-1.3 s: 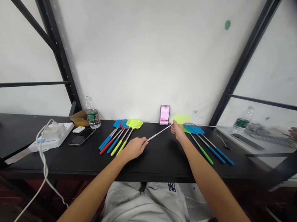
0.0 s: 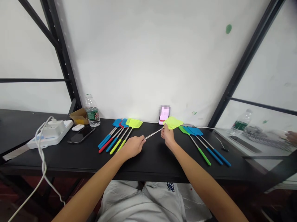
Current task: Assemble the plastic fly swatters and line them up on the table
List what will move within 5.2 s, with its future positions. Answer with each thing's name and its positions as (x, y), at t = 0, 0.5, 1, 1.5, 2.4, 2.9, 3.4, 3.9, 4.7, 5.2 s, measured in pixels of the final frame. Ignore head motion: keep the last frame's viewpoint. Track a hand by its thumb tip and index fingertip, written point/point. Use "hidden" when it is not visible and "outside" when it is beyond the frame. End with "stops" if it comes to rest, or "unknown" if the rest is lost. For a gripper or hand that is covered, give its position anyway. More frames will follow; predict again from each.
yellow-green swatter head: (173, 123) (166, 126) (169, 123) (177, 122) (156, 127) (154, 128) (155, 126) (156, 125) (160, 127) (159, 125)
metal swatter rod: (154, 133) (150, 135) (152, 135) (156, 132) (139, 153) (133, 155) (133, 154) (133, 154) (142, 152) (148, 152)
left hand: (145, 141)/(143, 144) (145, 141)/(143, 144) (147, 142)/(143, 145) (146, 142)/(144, 143) (150, 140)/(148, 144) (147, 140)/(143, 146) (147, 139)/(145, 145) (148, 138)/(146, 144) (148, 135)/(147, 141) (152, 139)/(149, 142)
right hand: (164, 123)/(165, 130) (156, 127)/(158, 135) (159, 125)/(162, 132) (168, 122)/(170, 129) (150, 131)/(151, 139) (146, 134)/(150, 141) (149, 131)/(149, 140) (150, 132)/(148, 139) (159, 132)/(160, 136) (160, 130)/(162, 133)

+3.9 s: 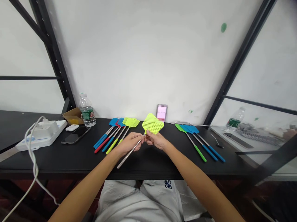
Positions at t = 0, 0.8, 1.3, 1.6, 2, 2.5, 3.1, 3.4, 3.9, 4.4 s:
metal swatter rod: (130, 153) (139, 150) (145, 151) (139, 153) stops
left hand: (145, 137)/(142, 143) (145, 134)/(144, 140) (149, 138)/(146, 141) (150, 141)/(150, 143) (150, 139)/(150, 141) stops
right hand: (147, 131)/(145, 138) (156, 131)/(157, 134) (157, 129)/(159, 131) (157, 129)/(158, 130) (153, 130)/(152, 129) stops

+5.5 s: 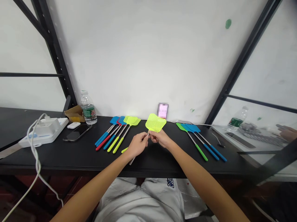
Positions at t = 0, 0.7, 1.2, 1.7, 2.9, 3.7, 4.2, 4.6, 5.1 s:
yellow-green swatter head: (155, 123) (167, 118) (174, 118) (173, 118) (168, 120) (175, 117) (180, 118) (178, 119) (176, 128)
metal swatter rod: (139, 149) (151, 135) (153, 132) (153, 132) (152, 132) (155, 131) (157, 131) (155, 128) (154, 132)
yellow-green handle grip: (125, 150) (125, 150) (136, 143) (141, 141) hidden hidden (140, 140) (139, 134) (137, 134)
left hand: (149, 137)/(151, 141) (151, 138)/(150, 142) (139, 145)/(135, 142) (140, 142)/(139, 144) (147, 139)/(142, 145) (146, 140)/(141, 146) (146, 140)/(141, 146) (140, 135)/(138, 139) (138, 135)/(136, 138)
right hand: (150, 132)/(151, 135) (157, 123)/(158, 127) (161, 122)/(162, 126) (161, 122)/(162, 126) (159, 121)/(159, 127) (166, 119)/(167, 124) (170, 117)/(171, 122) (181, 118)/(180, 121) (182, 122)/(180, 126)

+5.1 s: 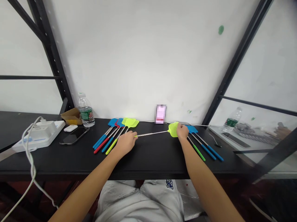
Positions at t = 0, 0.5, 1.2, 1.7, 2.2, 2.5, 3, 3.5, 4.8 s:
yellow-green swatter head: (174, 129) (173, 130) (169, 130) (162, 130) (161, 116) (167, 119) (166, 117) (157, 115) (176, 128)
metal swatter rod: (152, 133) (153, 134) (151, 134) (147, 134) (145, 127) (150, 130) (151, 130) (157, 127) (184, 136)
yellow-green handle grip: (135, 136) hidden hidden hidden hidden hidden hidden (157, 143) hidden
left hand: (137, 137)/(135, 140) (138, 139)/(137, 141) (139, 139)/(138, 141) (139, 139)/(139, 141) (139, 135)/(140, 136) (144, 137)/(144, 140) (145, 138)/(144, 140) (145, 137)/(145, 137) (146, 140)/(143, 143)
right hand: (180, 123)/(178, 128) (178, 123)/(176, 128) (174, 122)/(173, 128) (167, 123)/(167, 127) unknown

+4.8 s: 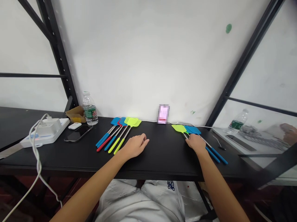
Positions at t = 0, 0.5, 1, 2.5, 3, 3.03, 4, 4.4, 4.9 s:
yellow-green swatter head: (135, 122) (135, 122) (135, 122) (176, 129) (170, 134) (170, 133) (170, 131) (170, 131) (185, 130)
metal swatter rod: (128, 133) (128, 133) (128, 133) (156, 139) (148, 144) (149, 144) (146, 143) stops
yellow-green handle grip: (119, 146) (119, 146) (119, 146) hidden (129, 152) (130, 152) (127, 154) (126, 154) (123, 153)
left hand: (148, 140)/(145, 143) (142, 137)/(139, 137) (126, 142)/(123, 140) (147, 147)/(146, 148) (154, 143)/(154, 144) (154, 143)/(155, 144) (155, 141)/(154, 145) (155, 141)/(154, 145) (154, 140)/(149, 144)
right hand: (188, 140)/(190, 141) (189, 139)/(191, 140) (178, 135)/(179, 138) (164, 132)/(165, 140) (158, 135)/(159, 145) (158, 135)/(160, 144) (160, 134)/(158, 144) (161, 134)/(159, 143) (173, 130)/(173, 138)

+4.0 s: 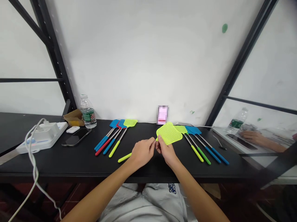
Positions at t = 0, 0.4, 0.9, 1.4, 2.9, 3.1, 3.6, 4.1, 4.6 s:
yellow-green swatter head: (169, 133) (169, 133) (184, 131) (167, 136) (164, 137) stops
metal swatter rod: (145, 146) (145, 146) (143, 146) (143, 147) (161, 140) (163, 140) (165, 139) (166, 140) (161, 145)
left hand: (154, 143)/(153, 147) (154, 143)/(153, 147) (153, 142)/(149, 147) (154, 144)/(150, 149) (154, 146)/(155, 148) (155, 146)/(156, 148) (156, 146)/(155, 148) (161, 154)/(158, 155) (163, 164)/(157, 163)
right hand: (159, 136)/(158, 146) (160, 136)/(159, 145) (173, 131)/(173, 139) (166, 140)/(167, 146) (168, 132)/(170, 141) (164, 133)/(166, 144) (174, 130)/(176, 140) (164, 135)/(165, 142) (157, 143)/(161, 149)

